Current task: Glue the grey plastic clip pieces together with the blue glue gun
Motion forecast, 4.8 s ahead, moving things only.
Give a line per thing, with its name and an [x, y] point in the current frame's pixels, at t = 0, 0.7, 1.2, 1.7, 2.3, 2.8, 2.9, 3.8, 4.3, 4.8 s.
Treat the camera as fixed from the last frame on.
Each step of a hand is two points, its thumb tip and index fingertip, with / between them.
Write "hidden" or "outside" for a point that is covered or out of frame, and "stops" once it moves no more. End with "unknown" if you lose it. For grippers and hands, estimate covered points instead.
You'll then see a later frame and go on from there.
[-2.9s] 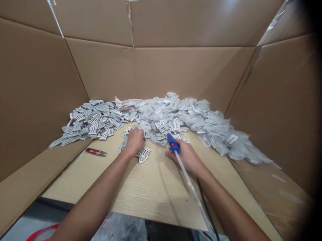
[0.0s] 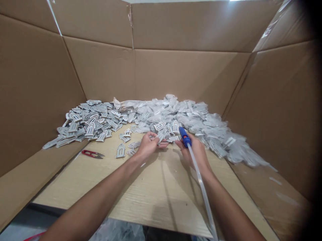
blue glue gun: [185, 137] [181, 139] [179, 140] [178, 141] [175, 144] [190, 135] [190, 134] [191, 135] [192, 134] [193, 134]
grey plastic clip: [159, 138] [158, 135] [159, 136] [159, 136] [160, 136] [162, 138] [166, 139] [172, 146] [162, 138] [161, 138]
left hand: [162, 137]/[159, 134] [163, 136]/[162, 134] [165, 144]/[165, 134] [164, 144]/[165, 131] [163, 144]/[165, 133] [166, 143]/[164, 133] [169, 143]/[167, 136] [178, 146]/[171, 146] [172, 139]/[168, 139] [168, 135]/[165, 139]
right hand: [176, 140]/[179, 139] [173, 138]/[172, 146] [171, 139]/[171, 148] [171, 141]/[173, 151] [167, 145]/[168, 151] [179, 135]/[182, 142] [180, 132]/[178, 141] [182, 130]/[179, 140] [183, 130]/[182, 139] [188, 131]/[178, 137]

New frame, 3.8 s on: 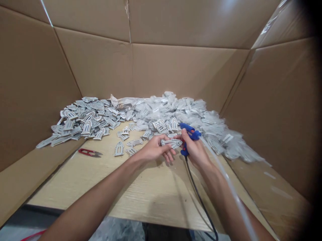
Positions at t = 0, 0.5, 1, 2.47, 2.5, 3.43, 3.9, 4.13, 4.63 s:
blue glue gun: [191, 133] [192, 131] [193, 131] [176, 142] [176, 142] [184, 133] [191, 130] [185, 133] [191, 131]
grey plastic clip: [172, 143] [161, 136] [160, 136] [160, 140] [161, 140] [165, 154] [167, 156] [167, 155] [158, 140]
left hand: [177, 144]/[171, 143] [172, 136]/[167, 137] [168, 133]/[164, 136] [163, 137]/[160, 141] [163, 137]/[160, 141] [170, 150]/[164, 155] [173, 152]/[165, 157] [173, 153]/[166, 158] [161, 139]/[156, 142]
right hand: [182, 128]/[178, 137] [183, 128]/[181, 136] [188, 128]/[178, 134] [168, 145]/[171, 149] [168, 145]/[171, 149] [176, 133]/[179, 144] [186, 128]/[180, 138] [177, 132]/[175, 142] [183, 128]/[182, 137]

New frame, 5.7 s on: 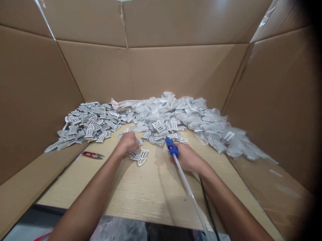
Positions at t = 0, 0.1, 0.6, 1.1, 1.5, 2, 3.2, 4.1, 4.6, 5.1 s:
blue glue gun: [172, 147] [172, 146] [179, 137] [184, 134] [183, 134] [179, 136] [194, 129] [175, 139] [179, 136] [176, 137]
grey plastic clip: [139, 142] [140, 140] [145, 132] [154, 137] [159, 140] [164, 144] [162, 140] [162, 142] [155, 136] [155, 133]
left hand: [138, 147]/[136, 144] [139, 144]/[137, 141] [153, 135]/[147, 130] [160, 140]/[162, 138] [163, 147]/[166, 142] [165, 153]/[172, 149] [165, 148]/[166, 147] [168, 148]/[167, 151] [160, 132]/[157, 135] [162, 142]/[161, 135]
right hand: [174, 158]/[174, 156] [175, 157]/[175, 155] [171, 149]/[176, 148] [172, 140]/[174, 141] [169, 143]/[172, 142] [170, 142]/[173, 141] [174, 136]/[185, 138] [167, 145]/[173, 144] [170, 137]/[172, 142] [167, 138]/[169, 142]

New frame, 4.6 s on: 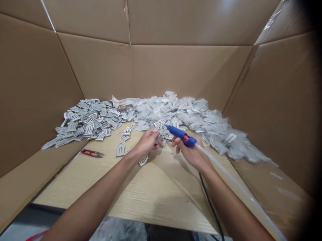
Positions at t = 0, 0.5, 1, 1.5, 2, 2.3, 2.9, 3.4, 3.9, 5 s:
blue glue gun: [182, 136] [179, 137] [178, 138] [178, 139] [173, 144] [177, 138] [193, 131] [193, 131] [191, 132] [181, 137]
grey plastic clip: [158, 135] [159, 133] [159, 133] [159, 133] [159, 133] [161, 135] [170, 139] [169, 139] [162, 139] [161, 138]
left hand: [162, 132]/[159, 134] [164, 142]/[164, 135] [163, 140]/[163, 134] [162, 140]/[163, 133] [163, 141]/[163, 134] [163, 140]/[162, 133] [173, 141]/[167, 141] [172, 141]/[166, 140] [163, 134]/[160, 139] [164, 131]/[160, 137]
right hand: [173, 137]/[174, 142] [170, 138]/[171, 142] [169, 141]/[175, 150] [168, 142]/[171, 149] [165, 147]/[165, 148] [173, 142]/[174, 142] [183, 127]/[181, 139] [182, 128]/[180, 137] [184, 130]/[178, 136] [173, 137]/[175, 144]

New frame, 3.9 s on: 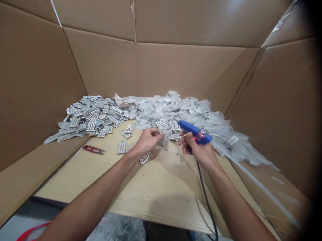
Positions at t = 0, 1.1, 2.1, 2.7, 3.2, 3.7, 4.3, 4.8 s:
blue glue gun: [195, 133] [184, 137] [189, 136] [199, 130] [196, 132] [191, 134] [196, 131] [192, 134]
grey plastic clip: [164, 139] [164, 138] [165, 140] [172, 147] [175, 152] [175, 143] [171, 141] [166, 140]
left hand: [166, 134]/[162, 138] [166, 130]/[163, 136] [168, 133]/[164, 137] [176, 145]/[172, 152] [180, 150]/[176, 155] [176, 144]/[174, 150] [172, 141]/[170, 146] [169, 138]/[169, 142]
right hand: [188, 130]/[181, 136] [177, 137]/[178, 144] [177, 137]/[183, 141] [192, 126]/[189, 136] [190, 126]/[185, 135] [181, 132]/[178, 141] [188, 129]/[185, 138] [181, 132]/[183, 140]

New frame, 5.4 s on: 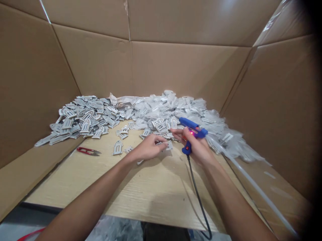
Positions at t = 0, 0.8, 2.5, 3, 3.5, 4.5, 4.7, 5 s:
blue glue gun: [193, 129] [188, 131] [198, 129] [186, 132] [169, 139] [181, 134] [178, 135] [177, 136]
grey plastic clip: [167, 145] [168, 148] [153, 138] [95, 93] hidden hidden hidden hidden
grey plastic clip: hidden hidden hidden hidden [147, 133] [166, 138] stops
left hand: [169, 144]/[168, 150] [170, 146]/[172, 150] [152, 141]/[149, 144] [124, 111]/[125, 112] [146, 138]/[147, 135] [167, 144]/[169, 142] [166, 147]/[168, 144] [167, 140]/[166, 141]
right hand: [184, 127]/[178, 129] [179, 129]/[175, 137] [193, 122]/[191, 131] [178, 129]/[176, 139] [169, 148]/[170, 144] [170, 134]/[173, 139] [169, 136]/[170, 141] [168, 136]/[171, 139]

